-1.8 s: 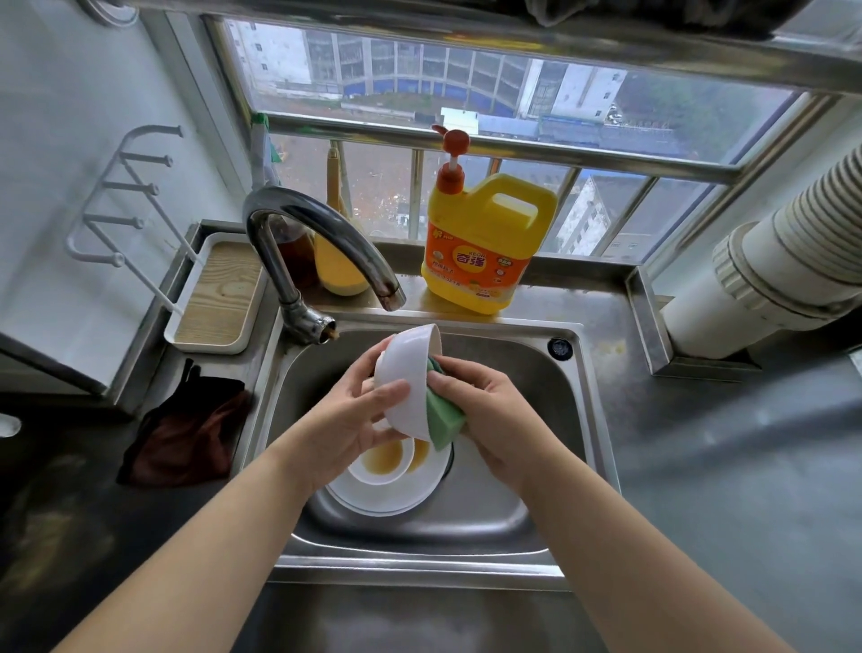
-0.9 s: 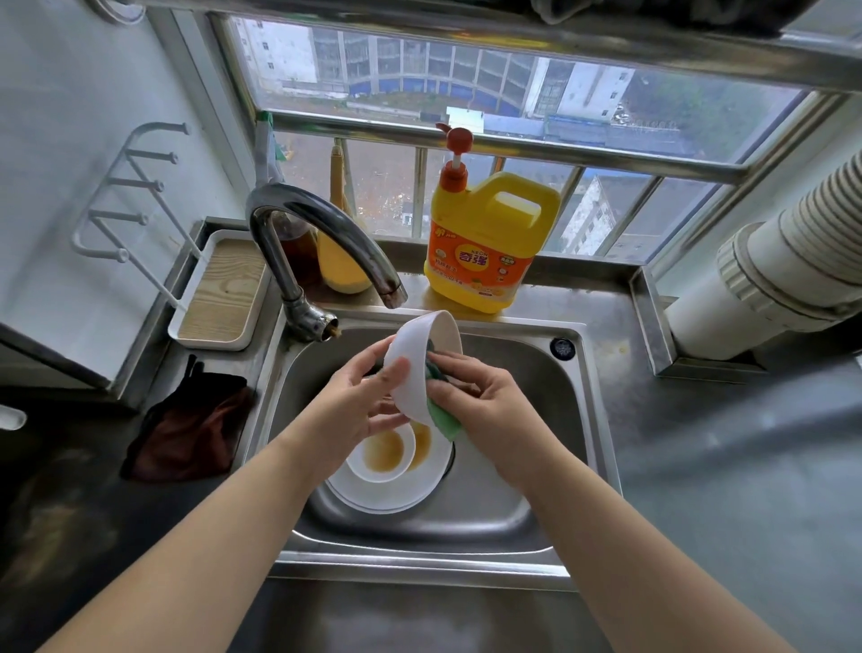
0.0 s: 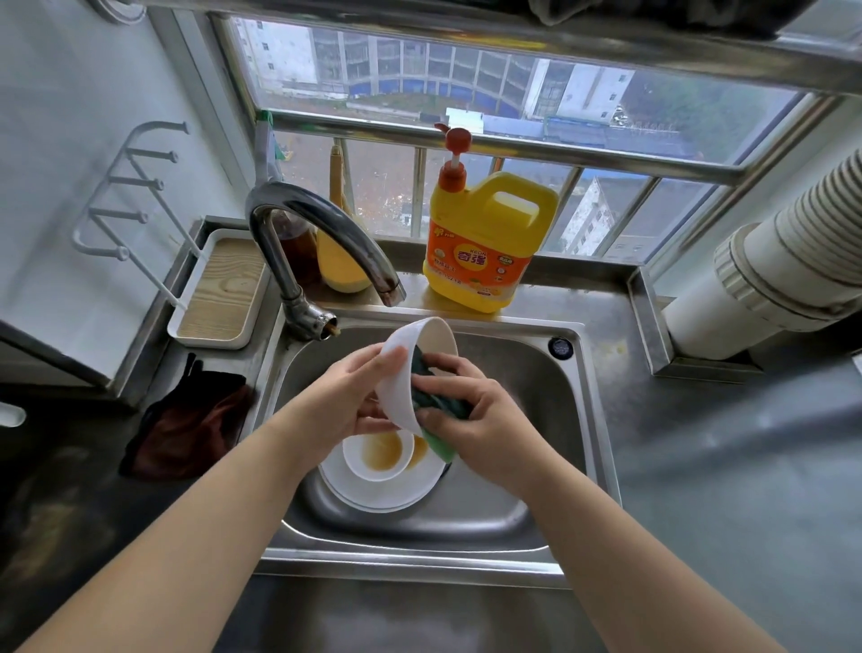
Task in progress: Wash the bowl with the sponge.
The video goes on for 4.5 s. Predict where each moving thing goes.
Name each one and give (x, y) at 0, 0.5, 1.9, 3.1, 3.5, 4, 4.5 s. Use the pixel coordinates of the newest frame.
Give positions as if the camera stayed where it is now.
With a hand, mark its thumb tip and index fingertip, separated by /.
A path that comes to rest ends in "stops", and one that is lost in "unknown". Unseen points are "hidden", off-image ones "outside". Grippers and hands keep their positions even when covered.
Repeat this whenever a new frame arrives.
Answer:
green sponge: (435, 409) (442, 408) (446, 412) (436, 407) (420, 414) (424, 384) (431, 419)
left hand: (413, 350)/(421, 359) (426, 401)/(406, 334) (412, 379)/(408, 349) (411, 353)/(401, 367) (407, 390)/(402, 387) (410, 389)/(413, 381) (409, 387)/(396, 374)
right hand: (413, 416)/(396, 380) (426, 372)/(412, 356) (430, 374)/(419, 359) (417, 407)/(404, 372) (432, 429)/(401, 411) (424, 403)/(411, 378) (421, 408)/(398, 400)

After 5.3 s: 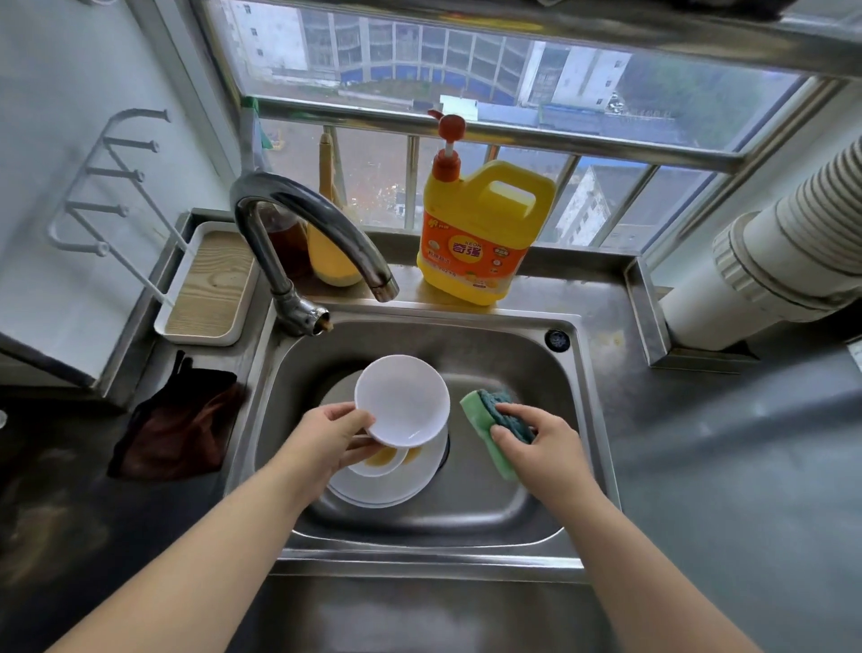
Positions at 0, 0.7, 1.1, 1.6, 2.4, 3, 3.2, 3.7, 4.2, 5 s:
small white bowl: (401, 400) (476, 399) (484, 394) stops
small white bowl: (379, 459) (379, 459) (379, 459) (379, 459) (392, 409) (433, 410) (445, 399) (468, 379) (440, 404) (426, 391)
green sponge: (494, 428) (518, 437) (500, 429) (418, 430) (449, 427) (489, 438) (502, 441) (519, 438) (450, 443) (445, 425)
left hand: (370, 420)/(375, 414) (448, 416)/(451, 409) (453, 398)/(446, 398) (343, 434)/(327, 429) (371, 425)/(361, 402) (438, 426)/(419, 380) (453, 431)/(432, 386) (474, 418)/(457, 362) (451, 421)/(432, 408) (433, 404)/(430, 382)
right hand: (491, 431)/(489, 407) (517, 439)/(522, 420) (498, 429)/(505, 411) (415, 429)/(418, 415) (445, 427)/(448, 408) (487, 438)/(492, 420) (497, 440)/(503, 421) (516, 431)/(521, 413) (436, 436)/(430, 407) (440, 393)/(420, 383)

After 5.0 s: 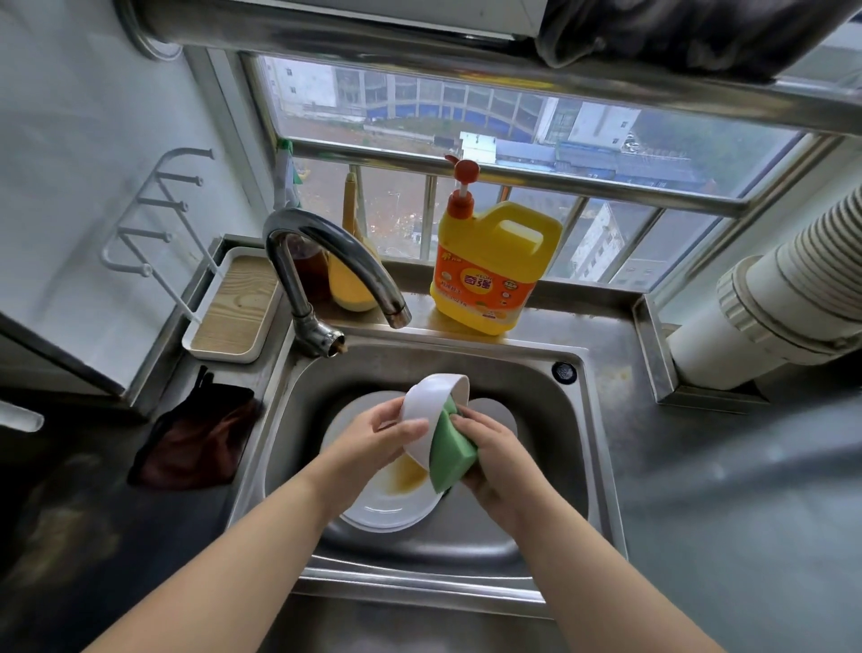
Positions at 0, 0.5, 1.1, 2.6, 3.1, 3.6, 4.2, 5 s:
small white bowl: (432, 415) (430, 408) (423, 390) (408, 393) (410, 404) stops
green sponge: (450, 450) (447, 456) (442, 444) (433, 445) (444, 442) (432, 440) stops
left hand: (439, 428)/(437, 407) (430, 394)/(438, 404) (413, 380)/(413, 384) (405, 385)/(420, 365) (415, 417)/(409, 355) (405, 367)/(419, 383) (414, 373)/(421, 386) (409, 365)/(427, 383)
right hand: (446, 418)/(427, 407) (426, 447)/(406, 421) (414, 424)/(401, 395) (406, 430)/(392, 400) (431, 397)/(413, 388) (413, 419)/(404, 393) (403, 425)/(389, 398) (407, 426)/(398, 394)

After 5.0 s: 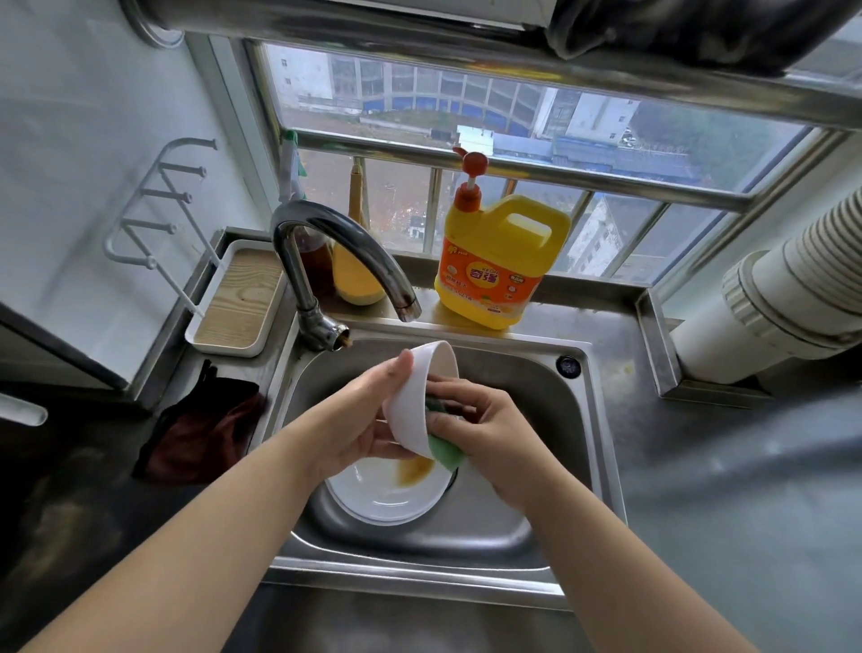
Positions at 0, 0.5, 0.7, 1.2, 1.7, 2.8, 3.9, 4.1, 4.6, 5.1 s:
small white bowl: (419, 394) (416, 386) (419, 400) (420, 386) (419, 400) (409, 389) (415, 410) (410, 420) (410, 405) (408, 409)
green sponge: (443, 438) (446, 438) (443, 441) (452, 432) (460, 438) (440, 430) (453, 459) (442, 466) (447, 452) (451, 440)
left hand: (421, 359)/(436, 377) (426, 369)/(438, 358) (426, 363)/(439, 384) (420, 366)/(438, 372) (437, 412)/(427, 340) (400, 348)/(428, 398) (415, 390)/(425, 377) (413, 373)/(428, 411) (418, 398)/(424, 385) (425, 432)/(412, 357)
right hand: (419, 420)/(409, 387) (418, 429)/(399, 400) (418, 424)/(409, 391) (420, 430)/(406, 404) (435, 399)/(415, 382) (413, 408)/(401, 382) (418, 426)/(403, 404) (412, 454)/(397, 427) (417, 419)/(399, 400) (425, 401)/(409, 387)

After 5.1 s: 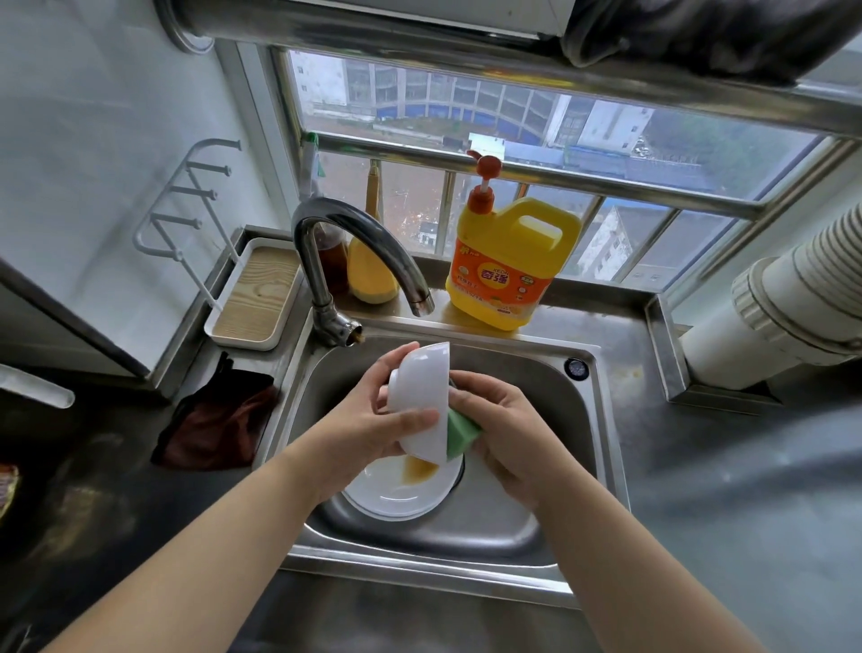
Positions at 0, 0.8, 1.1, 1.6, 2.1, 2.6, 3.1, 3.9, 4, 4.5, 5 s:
small white bowl: (419, 400) (418, 396) (414, 396) (414, 396) (419, 396) (408, 394) (411, 404) (420, 410) (433, 413) (437, 398) (442, 396)
green sponge: (461, 431) (446, 433) (445, 438) (434, 406) (457, 416) (454, 419) (444, 479) (490, 417) (473, 407) (474, 381) (483, 373)
left hand: (436, 421)/(424, 351) (442, 406)/(427, 347) (427, 383)/(431, 365) (435, 399)/(435, 352) (445, 433)/(433, 352) (421, 389)/(418, 356) (394, 386)/(414, 403) (418, 405)/(426, 418) (422, 399)/(436, 411) (430, 382)/(441, 396) (425, 382)/(434, 399)
right hand: (436, 393)/(421, 379) (424, 403)/(410, 389) (428, 445)/(405, 426) (443, 422)/(422, 406) (450, 385)/(423, 381) (457, 440)/(435, 411) (453, 487)/(431, 442) (490, 423)/(476, 366) (468, 419)/(462, 363) (467, 378)/(474, 351) (479, 369)/(480, 352)

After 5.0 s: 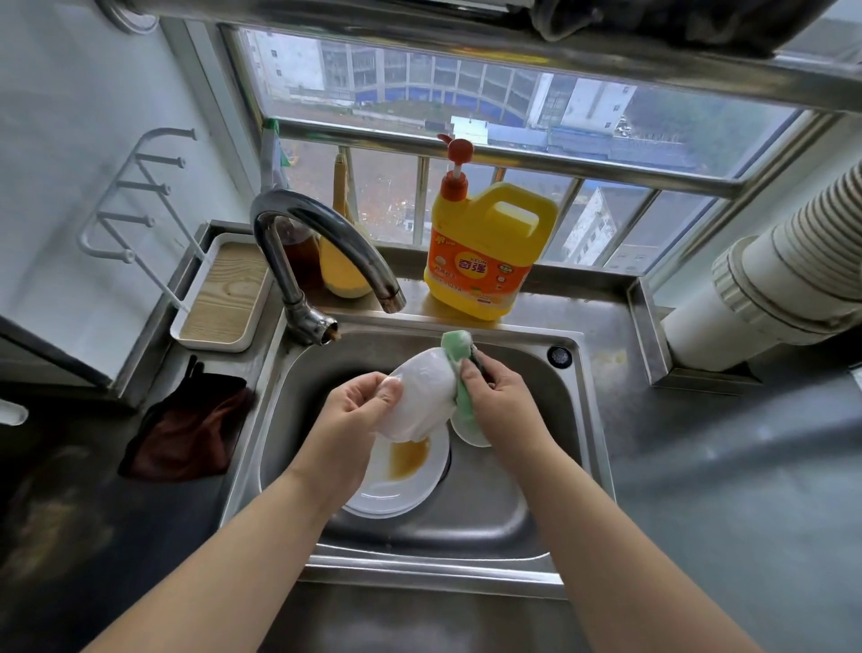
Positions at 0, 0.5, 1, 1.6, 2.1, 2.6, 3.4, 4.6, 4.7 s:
green sponge: (462, 368) (460, 359) (481, 382) (457, 364) (451, 359) (454, 357) (482, 380) (465, 367) (443, 361)
left hand: (400, 381)/(410, 398) (388, 376)/(395, 387) (396, 404)/(414, 385) (420, 404)/(428, 408) (408, 392)/(405, 401) (404, 378)/(396, 390) (414, 395)/(432, 385) (395, 376)/(392, 382) (403, 385)/(403, 387)
right hand: (458, 363)/(459, 345) (454, 357)/(455, 336) (478, 372)/(478, 348) (450, 359)/(452, 337) (446, 357)/(448, 334) (451, 351)/(449, 335) (479, 369)/(483, 347) (458, 359)/(463, 335) (436, 358)/(446, 321)

